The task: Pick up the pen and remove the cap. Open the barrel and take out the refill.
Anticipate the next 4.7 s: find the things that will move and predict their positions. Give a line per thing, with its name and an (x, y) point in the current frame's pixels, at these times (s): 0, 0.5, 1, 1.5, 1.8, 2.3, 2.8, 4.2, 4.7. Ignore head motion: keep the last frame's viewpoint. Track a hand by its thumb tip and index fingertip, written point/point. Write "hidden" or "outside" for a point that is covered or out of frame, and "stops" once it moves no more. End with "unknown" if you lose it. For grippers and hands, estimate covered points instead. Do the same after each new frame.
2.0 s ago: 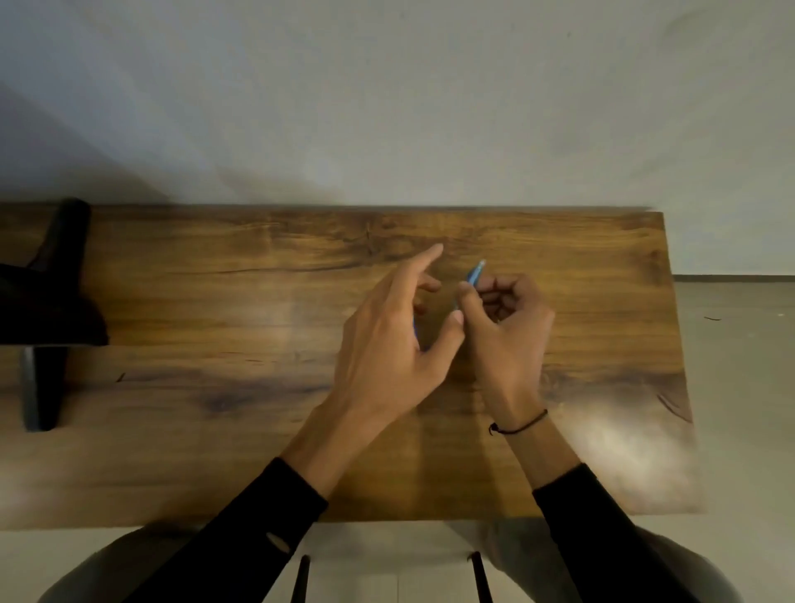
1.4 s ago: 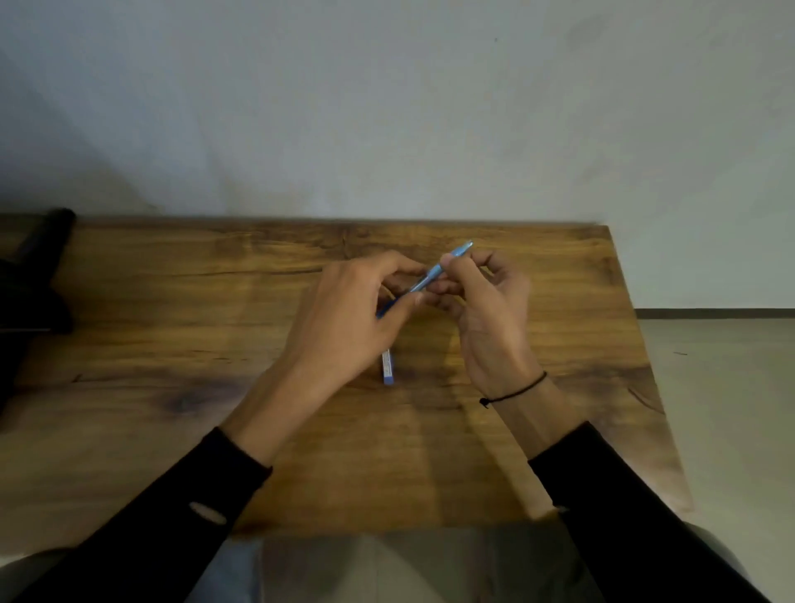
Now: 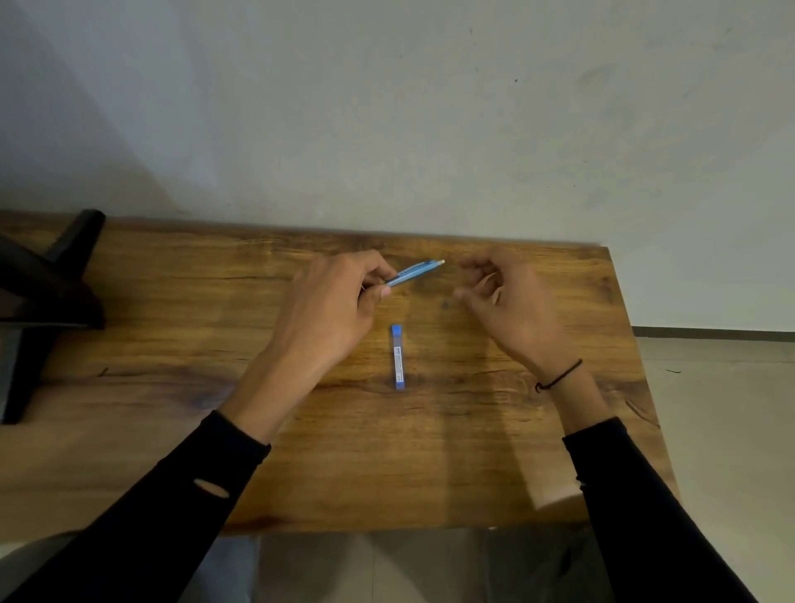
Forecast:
blue mechanical pencil: (400, 277) (409, 285) (377, 295) (377, 307) (385, 312) hidden hidden hidden hidden
translucent lead refill case: (399, 361) (399, 361) (399, 361) (399, 361) (396, 347) (396, 321) (398, 333) (412, 280) (402, 308)
blue refill case cap: (396, 329) (396, 329) (396, 329) (396, 329) (391, 330) (414, 290) (422, 298) (431, 349) (431, 349)
tiny white pencil eraser: (442, 261) (453, 272) (467, 309) stops
left hand: (387, 284)/(396, 271) (396, 291)/(406, 277) (366, 292)/(370, 283) (374, 308)/(370, 292) (386, 286)/(377, 280) (409, 303)/(412, 312) (416, 308)/(421, 321) (329, 239)/(420, 261) (298, 250)/(425, 249)
right hand: (457, 292)/(460, 268) (458, 270)/(455, 269) (484, 288)/(489, 290) (384, 341)/(411, 344) (393, 349)/(415, 356) (430, 297)/(428, 300) (432, 287)/(432, 296) (441, 276)/(439, 275) (431, 284)/(424, 287)

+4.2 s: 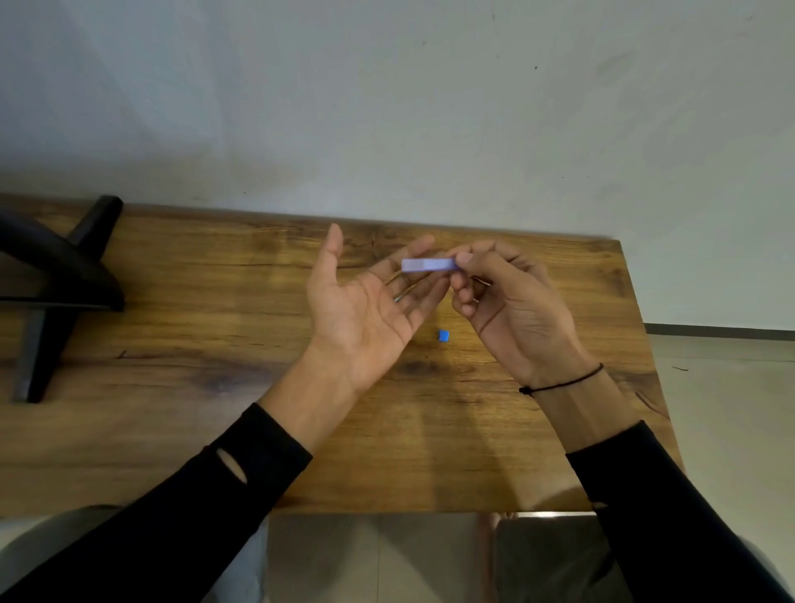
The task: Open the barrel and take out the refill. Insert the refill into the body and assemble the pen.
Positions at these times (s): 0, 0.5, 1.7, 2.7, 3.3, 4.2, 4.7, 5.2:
blue mechanical pencil: hidden hidden hidden hidden hidden (411, 296) (441, 276) (439, 274)
translucent lead refill case: (430, 265) (422, 291) (452, 272) (479, 367) stops
thin pencil lead: hidden hidden (421, 291) (391, 297) hidden hidden (474, 251) (464, 254)
left hand: (346, 225)/(435, 249) (316, 236)/(439, 237) (322, 232)/(452, 238) (306, 224)/(434, 225) (329, 237)/(449, 249) (417, 296)/(409, 278) (433, 286)/(432, 277) (433, 284)/(432, 273)
right hand: (456, 263)/(455, 261) (447, 270)/(440, 272) (478, 249)/(477, 253) (494, 348)/(504, 330) (436, 299)/(423, 299) (495, 246)/(494, 246) (487, 249)/(492, 249) (474, 256)/(477, 254)

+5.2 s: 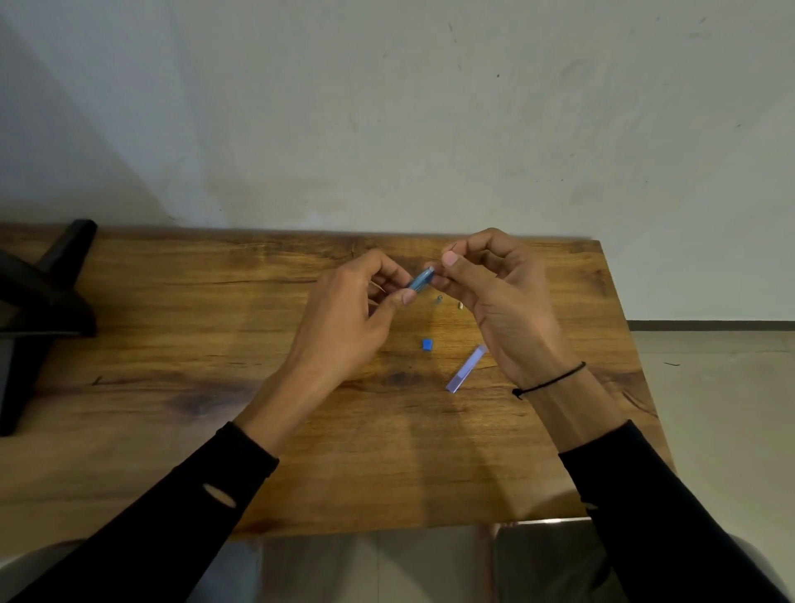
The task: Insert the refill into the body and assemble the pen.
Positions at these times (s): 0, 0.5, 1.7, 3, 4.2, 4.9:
blue mechanical pencil: (416, 283) (415, 279) (409, 285) (406, 283) (415, 295) (498, 203)
small clear blue pencil cap: (439, 300) (439, 300) (439, 300) (439, 300) (432, 285) (568, 126)
tiny white pencil eraser: (461, 306) (461, 306) (427, 271) (427, 268) hidden hidden
left hand: (410, 293)/(408, 283) (411, 289)/(405, 279) (405, 294)/(400, 283) (402, 292)/(399, 283) (410, 299)/(404, 289) (418, 190)/(398, 208)
right hand: (448, 264)/(451, 262) (437, 271)/(437, 264) (446, 273)/(448, 266) (454, 295)/(444, 264) (435, 290)/(435, 268) (543, 151)/(514, 162)

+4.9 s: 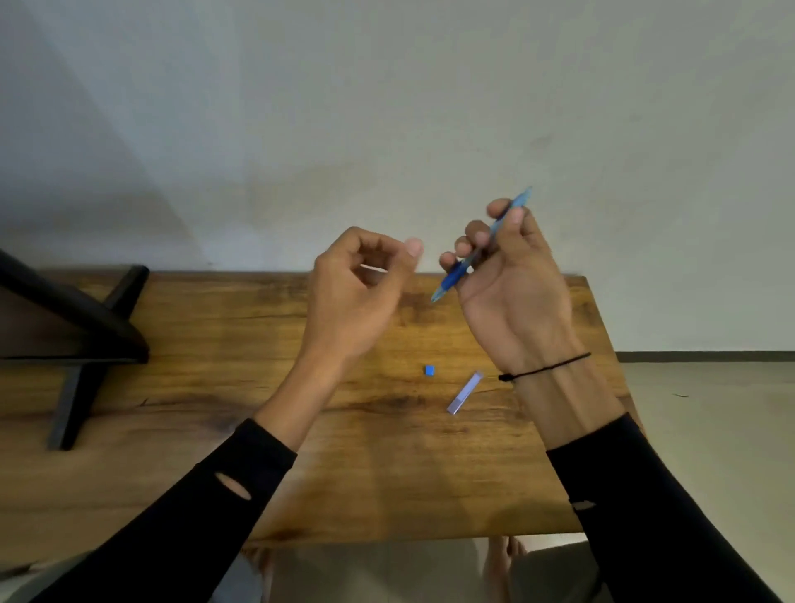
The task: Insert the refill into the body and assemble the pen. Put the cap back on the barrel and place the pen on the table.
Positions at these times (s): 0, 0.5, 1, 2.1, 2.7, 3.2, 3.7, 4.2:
blue mechanical pencil: (478, 250) outside outside outside (779, 175) (570, 283) (490, 340) (481, 343)
small clear blue pencil cap: (528, 191) outside outside outside (745, 109) (503, 198) (480, 301) (476, 309)
left hand: (415, 240)/(400, 254) (384, 206)/(394, 230) (382, 202)/(390, 225) (388, 210)/(396, 231) (425, 233)/(423, 238) (478, 307)/(471, 293) (447, 354)/(440, 352) (433, 329)/(425, 335)
right hand: (512, 209)/(488, 219) (785, 102)/(746, 187) (791, 88)/(768, 177) (776, 90)/(752, 183) (718, 103)/(674, 137) (487, 212)/(459, 228) (472, 327)/(490, 312) (463, 336)/(491, 316)

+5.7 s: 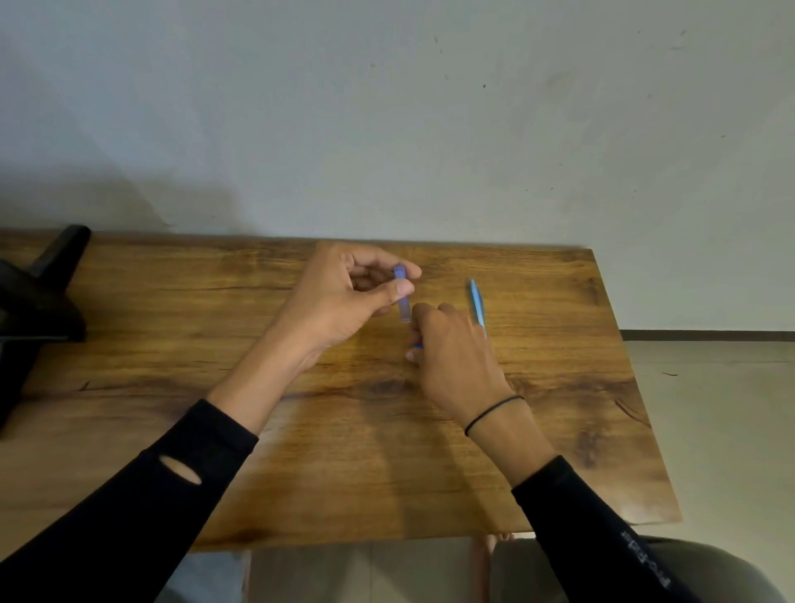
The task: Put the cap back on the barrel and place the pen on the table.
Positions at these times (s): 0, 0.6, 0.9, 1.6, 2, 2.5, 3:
translucent lead refill case: (402, 291) (410, 265) (415, 268) (408, 278) (417, 276) (411, 275) (414, 302)
blue refill case cap: (417, 347) (441, 265) (446, 257) (436, 262) (442, 251) (435, 243) (415, 271)
left hand: (411, 286)/(418, 274) (389, 267)/(398, 263) (392, 270)/(403, 268) (394, 267)/(410, 286) (408, 269)/(420, 288) (407, 263)/(423, 283) (416, 294)/(421, 306)
right hand: (412, 347)/(415, 326) (441, 272)/(450, 262) (446, 266)/(454, 251) (436, 265)/(441, 255) (445, 258)/(451, 248) (428, 262)/(441, 237) (408, 328)/(415, 262)

